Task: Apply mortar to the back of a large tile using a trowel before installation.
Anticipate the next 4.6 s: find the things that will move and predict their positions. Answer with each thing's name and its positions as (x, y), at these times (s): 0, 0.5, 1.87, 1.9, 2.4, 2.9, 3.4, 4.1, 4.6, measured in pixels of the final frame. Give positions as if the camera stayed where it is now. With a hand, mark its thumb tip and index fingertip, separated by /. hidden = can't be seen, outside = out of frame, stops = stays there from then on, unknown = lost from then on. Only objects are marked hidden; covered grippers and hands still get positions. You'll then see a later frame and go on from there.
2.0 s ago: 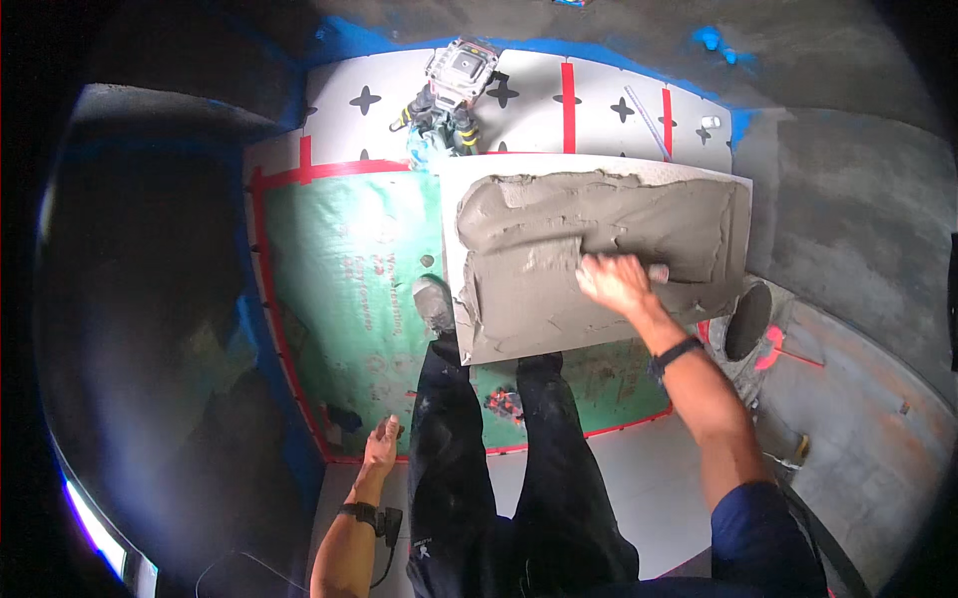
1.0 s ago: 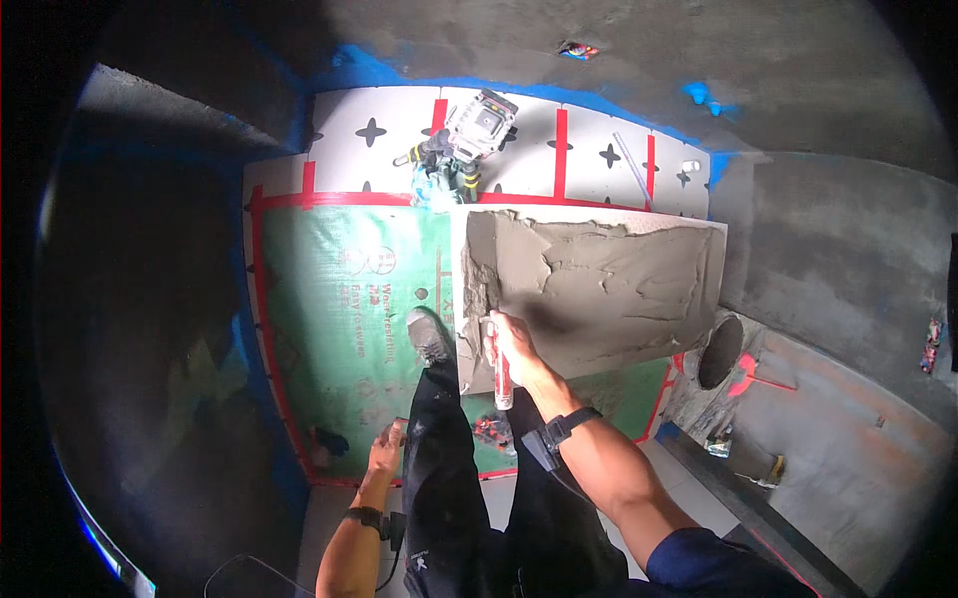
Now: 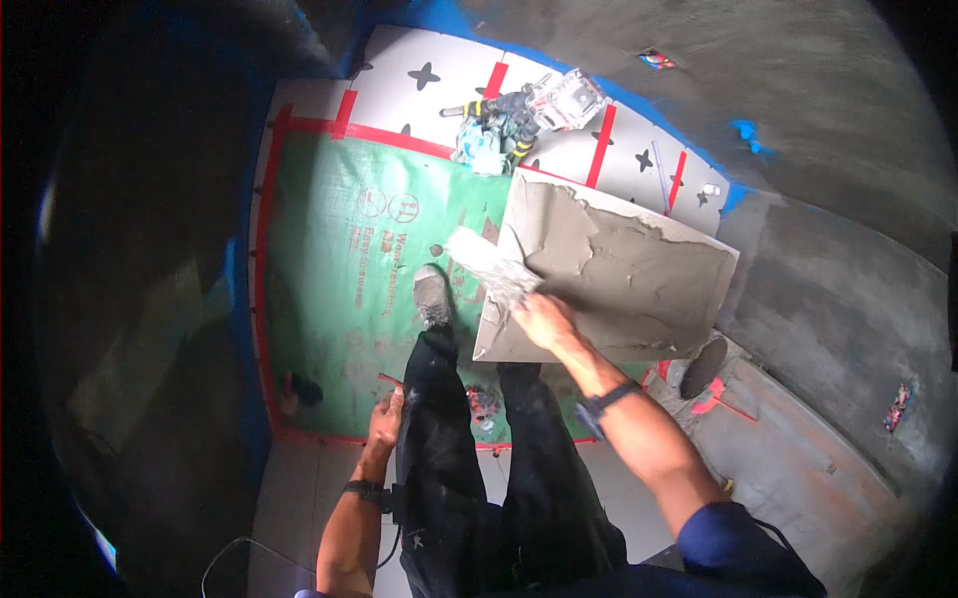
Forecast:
flat steel trowel with red handle: (506, 278) (550, 256) (530, 300) (527, 310) (498, 337) (572, 284) (594, 314) (559, 273) (651, 292)
left hand: (396, 389)/(403, 396) (395, 394)/(402, 398) (391, 396)/(396, 398) (389, 399)/(393, 401) (398, 387)/(405, 390) (411, 382)/(408, 386) (414, 374)/(411, 383) (422, 375)/(418, 378) (412, 376)/(408, 380)
right hand: (515, 306)/(526, 310) (567, 274)/(577, 289) (541, 322)/(550, 332) (547, 332)/(555, 340) (521, 371)/(530, 365) (576, 313)/(572, 313) (601, 341)/(596, 354) (561, 308)/(563, 307) (657, 318)/(648, 335)

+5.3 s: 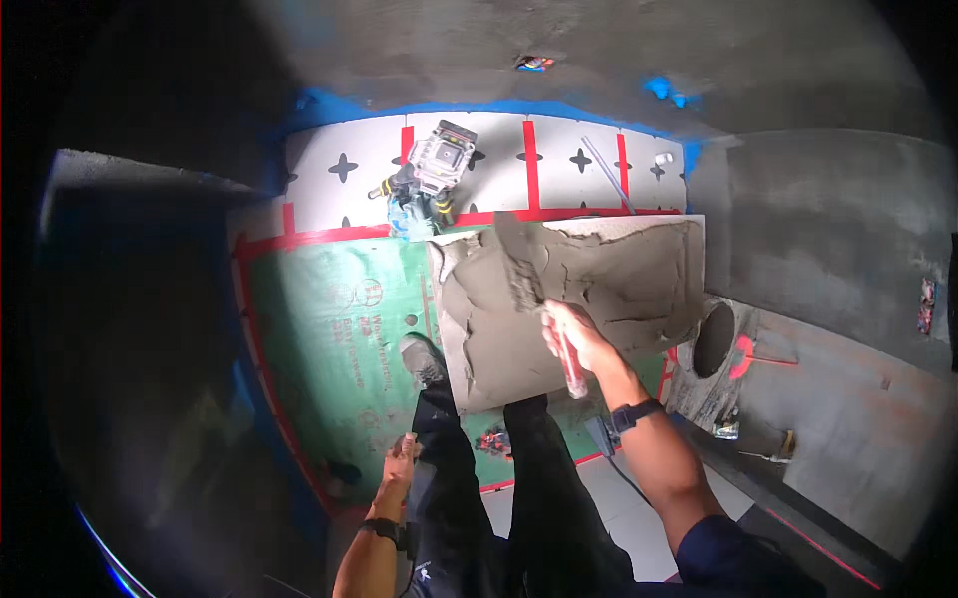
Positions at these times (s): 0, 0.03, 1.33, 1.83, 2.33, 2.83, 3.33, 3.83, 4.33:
flat steel trowel with red handle: (527, 290) (533, 290) (424, 304) (613, 297) (544, 329) (554, 381) (603, 379) (673, 343) (613, 317)
left hand: (405, 434)/(412, 437) (406, 434)/(413, 437) (396, 433)/(406, 437) (412, 422)/(417, 426) (391, 434)/(388, 428) (425, 429)/(423, 430) (502, 429)/(489, 431) (494, 433)/(478, 432) (482, 441)/(479, 442)
right hand: (542, 301)/(546, 321) (553, 305)/(555, 325) (433, 339)/(447, 334) (605, 324)/(611, 329) (542, 360)/(548, 368) (561, 412)/(564, 412) (611, 404)/(612, 403) (670, 365)/(665, 375) (626, 344)/(628, 343)

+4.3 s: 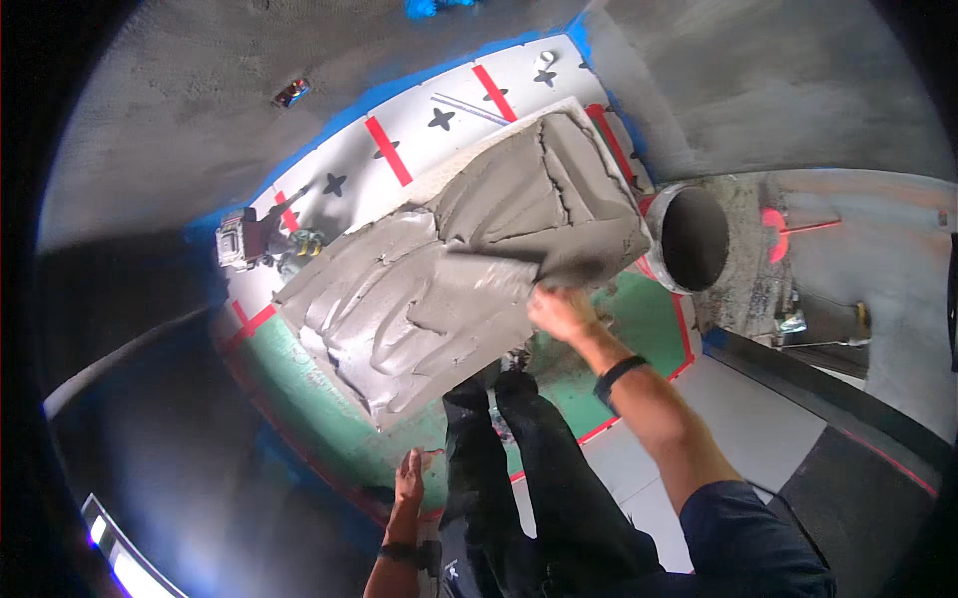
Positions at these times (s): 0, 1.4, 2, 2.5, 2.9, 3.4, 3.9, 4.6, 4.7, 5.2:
flat steel trowel with red handle: (506, 278) (569, 188) (597, 192) (637, 193) (606, 151) (596, 100) (557, 82) (426, 153) (438, 154) (365, 203)
left hand: (411, 452)/(423, 451) (416, 447)/(431, 449) (497, 371)/(503, 375) (503, 372)/(507, 386) (507, 357)/(511, 366) (513, 363)/(517, 373) (485, 396)/(495, 402) (445, 420)/(463, 423) (434, 435)/(454, 433) (438, 449)/(455, 447)
right hand: (534, 303)/(543, 299) (580, 214)/(590, 219) (616, 214)/(626, 230) (653, 221)/(653, 219) (629, 167)/(636, 182) (622, 109)/(629, 112) (580, 88)/(598, 98) (440, 149)/(454, 166) (461, 153)/(479, 169) (376, 188)/(391, 204)

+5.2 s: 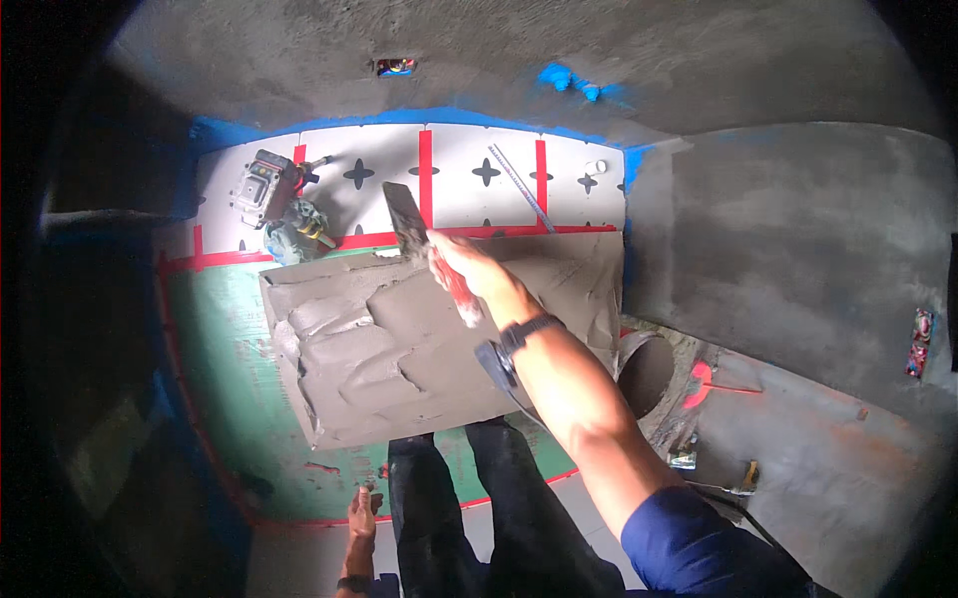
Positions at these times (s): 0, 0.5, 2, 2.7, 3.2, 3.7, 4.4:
flat steel trowel with red handle: (413, 239) (424, 285) (625, 287) (580, 364) (429, 427) (532, 338) (590, 393)
left hand: (362, 488)/(373, 487) (364, 486)/(380, 484) (469, 455)/(460, 455) (487, 456)/(475, 454) (424, 480)/(421, 472) (293, 478)/(293, 469) (373, 462)/(365, 458)
right hand: (432, 232)/(438, 256) (438, 296)/(448, 317) (633, 316)/(637, 313) (586, 388)/(590, 382) (455, 459)/(457, 438) (517, 378)/(527, 373) (574, 418)/(578, 420)

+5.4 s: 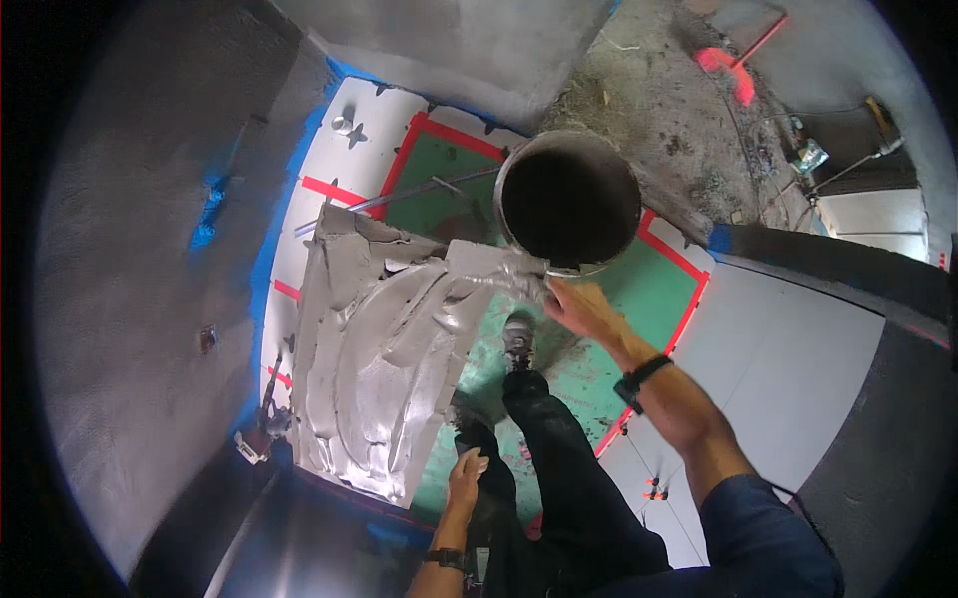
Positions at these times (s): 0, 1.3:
flat steel trowel with red handle: (513, 275) (544, 299)
right hand: (549, 301)/(558, 291) (572, 333)/(582, 337)

